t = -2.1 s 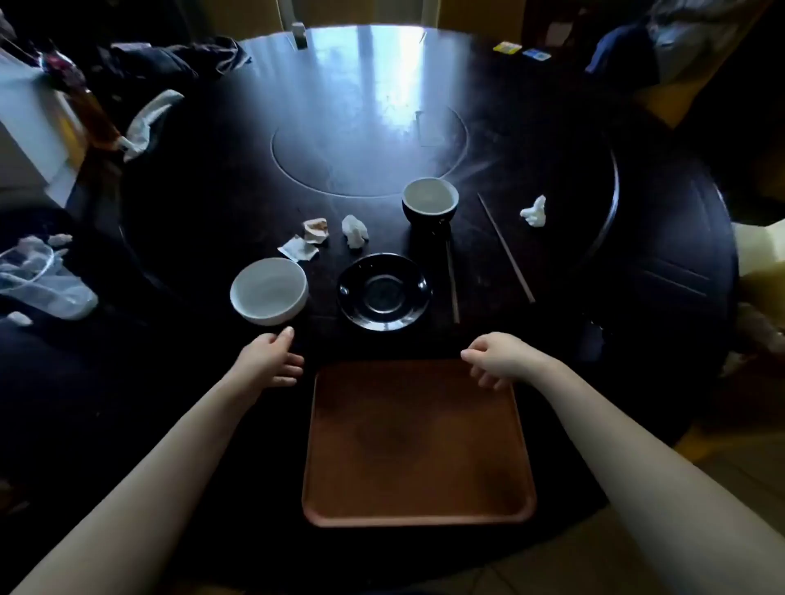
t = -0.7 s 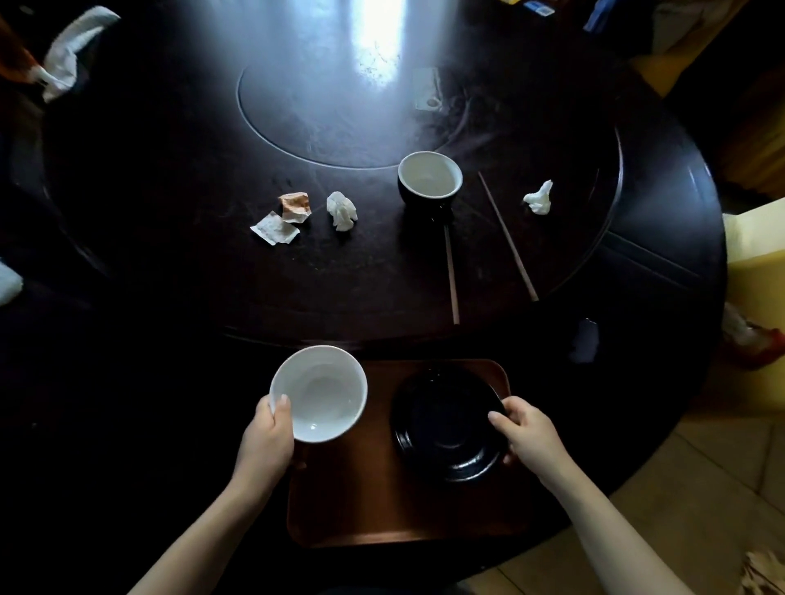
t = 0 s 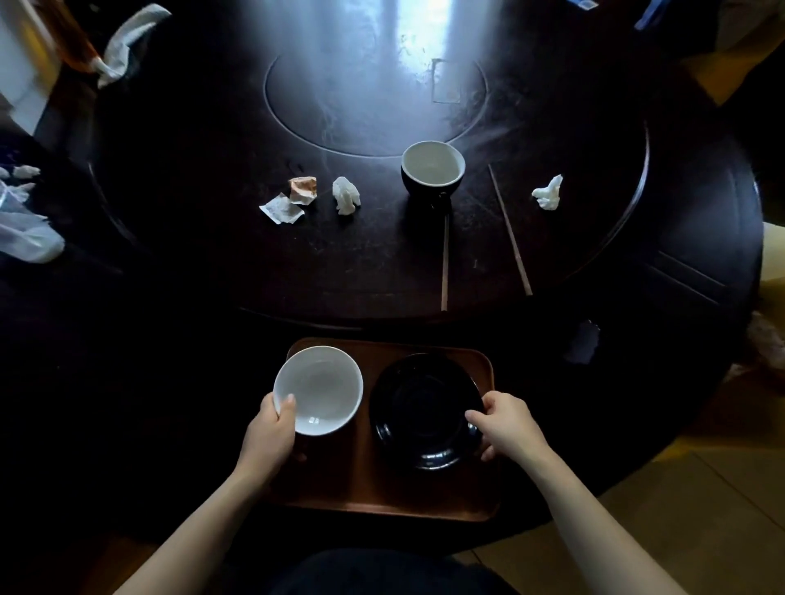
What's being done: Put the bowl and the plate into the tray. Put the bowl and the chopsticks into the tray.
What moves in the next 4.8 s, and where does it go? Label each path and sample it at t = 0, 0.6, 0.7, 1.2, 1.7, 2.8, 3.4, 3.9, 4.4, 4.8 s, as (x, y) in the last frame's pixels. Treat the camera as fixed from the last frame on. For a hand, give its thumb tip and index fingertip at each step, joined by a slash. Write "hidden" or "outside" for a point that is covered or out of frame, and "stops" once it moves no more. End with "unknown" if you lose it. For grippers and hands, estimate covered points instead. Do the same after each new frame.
black plate: (426, 411) (432, 431) stops
black bowl with white interior: (433, 169) (433, 169) (433, 169) (433, 168) (390, 181) (314, 278) (327, 346) (413, 404) (420, 412) (416, 421)
dark wooden chopstick: (510, 231) (508, 220) (506, 218) (470, 235) (460, 227) (509, 223) (470, 293) (433, 288) (396, 355) (400, 351)
dark wooden chopstick: (445, 260) (445, 260) (445, 260) (445, 260) (459, 224) (512, 222) (467, 294) (429, 291) (396, 358) (400, 355)
left hand: (289, 393)/(290, 392) (347, 253)/(344, 260) (380, 217)/(377, 226) (418, 167)/(416, 187) (369, 194)/(373, 201) (296, 300)/(309, 307) (307, 364)/(322, 377) (390, 414)/(403, 419) (403, 423)/(411, 424) (399, 431)/(403, 427)
right hand: (470, 410)/(477, 417) (515, 257)/(532, 253) (512, 253)/(532, 246) (467, 247)/(478, 243) (462, 258)/(471, 244) (491, 253)/(488, 279) (462, 340)/(453, 343) (461, 345)/(452, 346) (452, 374)/(447, 374) (455, 365)/(447, 345)

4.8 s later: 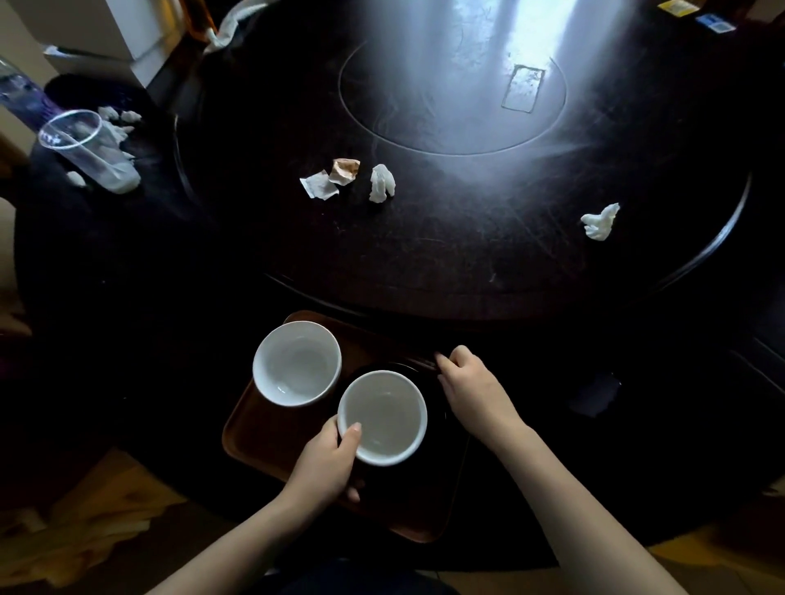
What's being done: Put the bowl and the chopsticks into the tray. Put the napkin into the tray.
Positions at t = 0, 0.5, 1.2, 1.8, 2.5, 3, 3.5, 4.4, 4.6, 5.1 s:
black bowl with white interior: (383, 418) (382, 418) (384, 413) (404, 393) stops
flat white napkin: (319, 185) (319, 185) (319, 185) (319, 185) (320, 183) (331, 188) (332, 193) (355, 188) (393, 187) (444, 242)
brown-stained napkin: (345, 171) (345, 171) (345, 171) (345, 171) (345, 171) (345, 171) (345, 171) (352, 168) (388, 166) (444, 224)
crumpled white napkin: (381, 183) (381, 183) (381, 183) (381, 183) (381, 183) (380, 185) (378, 201) (400, 220) (468, 223) (573, 225)
left hand: (358, 421)/(364, 419) (359, 418)/(364, 420) (359, 412)/(365, 419) (378, 379)/(374, 399) (319, 187)/(306, 181) (324, 179)/(314, 177) (316, 172)/(317, 172) (358, 163)/(351, 158) (392, 174)/(393, 162) (442, 228)/(443, 220)
right hand: (440, 376)/(439, 353) (456, 406)/(456, 381) (428, 386)/(435, 382) (447, 369)/(456, 372) (434, 213)/(436, 220) (378, 177)/(388, 169) (384, 201)/(384, 202) (402, 212)/(408, 215) (467, 216)/(471, 216) (583, 224)/(569, 227)

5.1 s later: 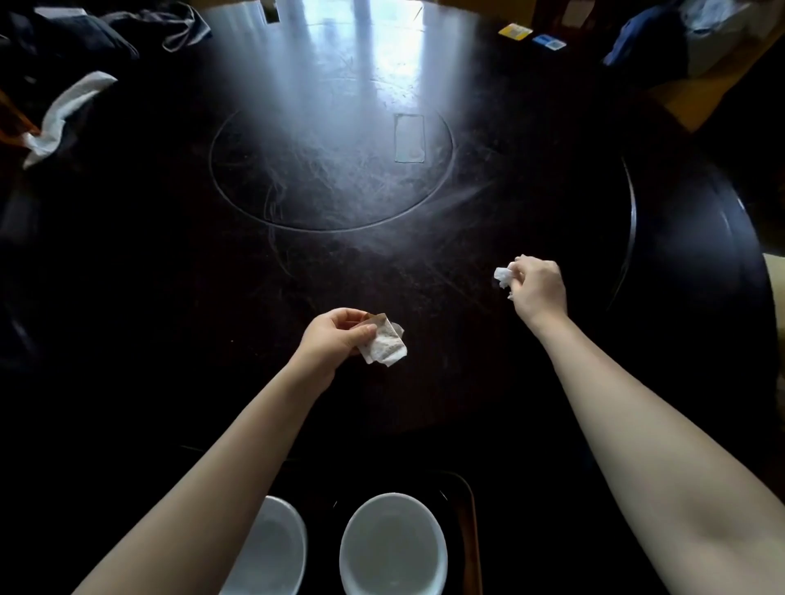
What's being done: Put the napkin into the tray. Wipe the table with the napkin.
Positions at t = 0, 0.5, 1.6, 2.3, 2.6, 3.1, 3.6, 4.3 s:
flat white napkin: (383, 341) (391, 368) (348, 533) outside outside outside stops
brown-stained napkin: (378, 325) (387, 351) (343, 513) outside outside outside hidden hidden
crumpled white napkin: (504, 277) (513, 289) (399, 557) outside outside outside outside outside
crumpled white napkin: (520, 263) (517, 295) (412, 544) outside outside outside outside outside
left hand: (377, 329)/(375, 321) (384, 352)/(383, 344) (343, 511)/(340, 498) outside outside outside outside outside
right hand: (514, 276)/(501, 282) (524, 291)/(521, 293) (412, 544)/(396, 564) outside outside outside outside outside

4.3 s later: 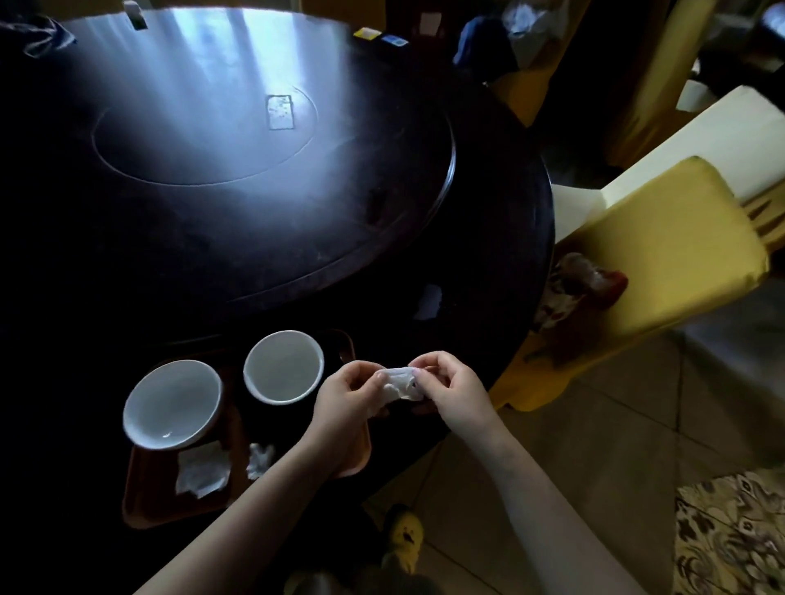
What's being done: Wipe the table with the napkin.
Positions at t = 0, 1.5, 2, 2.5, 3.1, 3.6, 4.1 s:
crumpled white napkin: (400, 384) (419, 287) (438, 302) (437, 316) (412, 303) (433, 339) (458, 305)
left hand: (386, 374)/(392, 376) (417, 359)/(391, 339) (416, 354)/(389, 336) (416, 354)/(389, 335) (415, 360)/(390, 337) stops
right hand: (416, 371)/(409, 366) (430, 291)/(421, 287) (449, 304)/(437, 298) (442, 323)/(436, 317) (424, 302)/(411, 298) (440, 339)/(438, 337) (467, 296)/(462, 286)

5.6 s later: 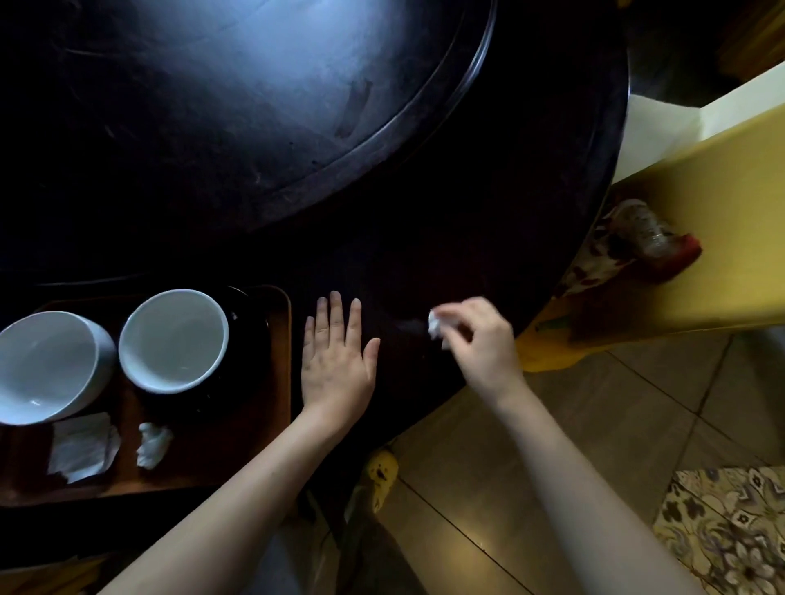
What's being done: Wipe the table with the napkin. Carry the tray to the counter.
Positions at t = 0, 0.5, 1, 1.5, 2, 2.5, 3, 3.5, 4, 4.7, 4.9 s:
white bowl: (49, 367) (49, 367) (49, 367) (49, 367) (49, 367) (49, 367) (49, 367) (49, 367) (52, 363) (75, 357) (77, 356)
crumpled white napkin: (437, 324) (400, 350) (447, 388) (413, 373) (399, 431) (204, 463) (112, 483) (121, 490) stops
left hand: (376, 340)/(349, 293) (374, 373)/(346, 334) (372, 375)/(345, 332) (374, 373)/(345, 336) (359, 394)/(350, 341) (197, 519)/(229, 487) outside (3, 426)/(15, 402) outside/(14, 366) outside/(23, 369) outside/(9, 386)
right hand: (443, 324)/(434, 311) (405, 348)/(395, 340) (457, 384)/(446, 376) (422, 368)/(413, 364) (407, 419)/(400, 405) (232, 431)/(240, 416) (178, 459)/(176, 441) (249, 428)/(259, 402) (251, 356)/(277, 345) (258, 391)/(258, 407) (283, 365)/(296, 374)

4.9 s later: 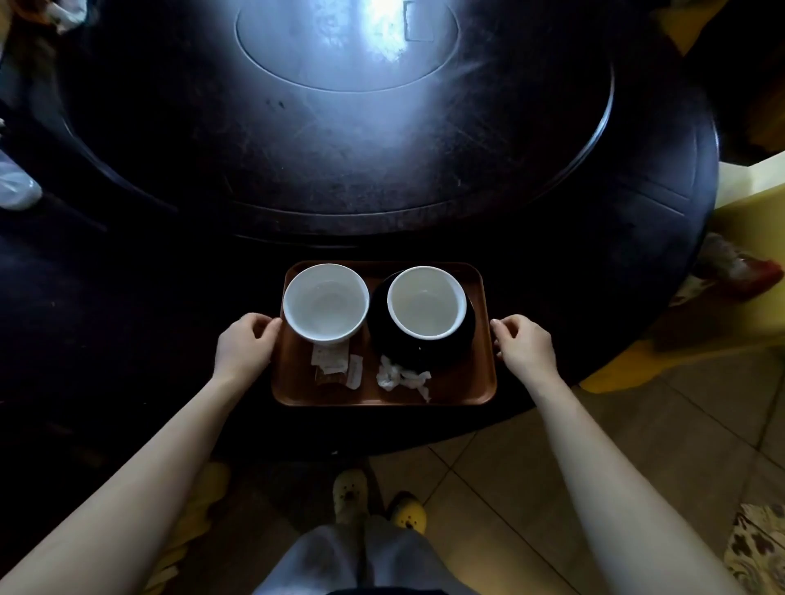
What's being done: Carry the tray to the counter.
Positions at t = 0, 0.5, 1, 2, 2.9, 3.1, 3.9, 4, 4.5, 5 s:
brown tray: (384, 334) (384, 333) (393, 340) (504, 280) outside outside hidden hidden hidden hidden
white bowl: (325, 303) (326, 304) (337, 302) (430, 204) outside outside hidden hidden hidden hidden
black plate: (422, 341) (422, 344) (435, 343) (546, 281) outside outside hidden hidden hidden hidden
black bowl with white interior: (427, 304) (427, 305) (443, 306) (585, 232) outside outside hidden hidden hidden hidden
dark wooden chopstick: hidden hidden (432, 274) (525, 183) hidden hidden hidden hidden hidden hidden
dark wooden chopstick: hidden hidden (430, 278) (520, 187) hidden hidden hidden hidden hidden hidden
flat white napkin: (330, 357) (331, 358) (339, 359) (421, 277) (733, 553) outside hidden hidden hidden hidden
brown-stained napkin: (337, 375) (338, 376) (347, 378) (430, 307) (683, 572) outside hidden hidden hidden hidden
crumpled white napkin: (416, 382) (415, 382) (430, 386) (555, 353) outside outside hidden hidden hidden hidden
crumpled white napkin: (389, 374) (388, 374) (399, 379) (498, 325) outside outside hidden hidden hidden hidden
left hand: (276, 317)/(274, 321) (285, 314)/(278, 324) (289, 316)/(286, 324) (383, 222)/(392, 222) (750, 439)/(732, 445) outside unknown
right hand: (493, 318)/(494, 329) (479, 312)/(487, 324) (500, 319)/(502, 339) (642, 277)/(625, 274) outside unknown

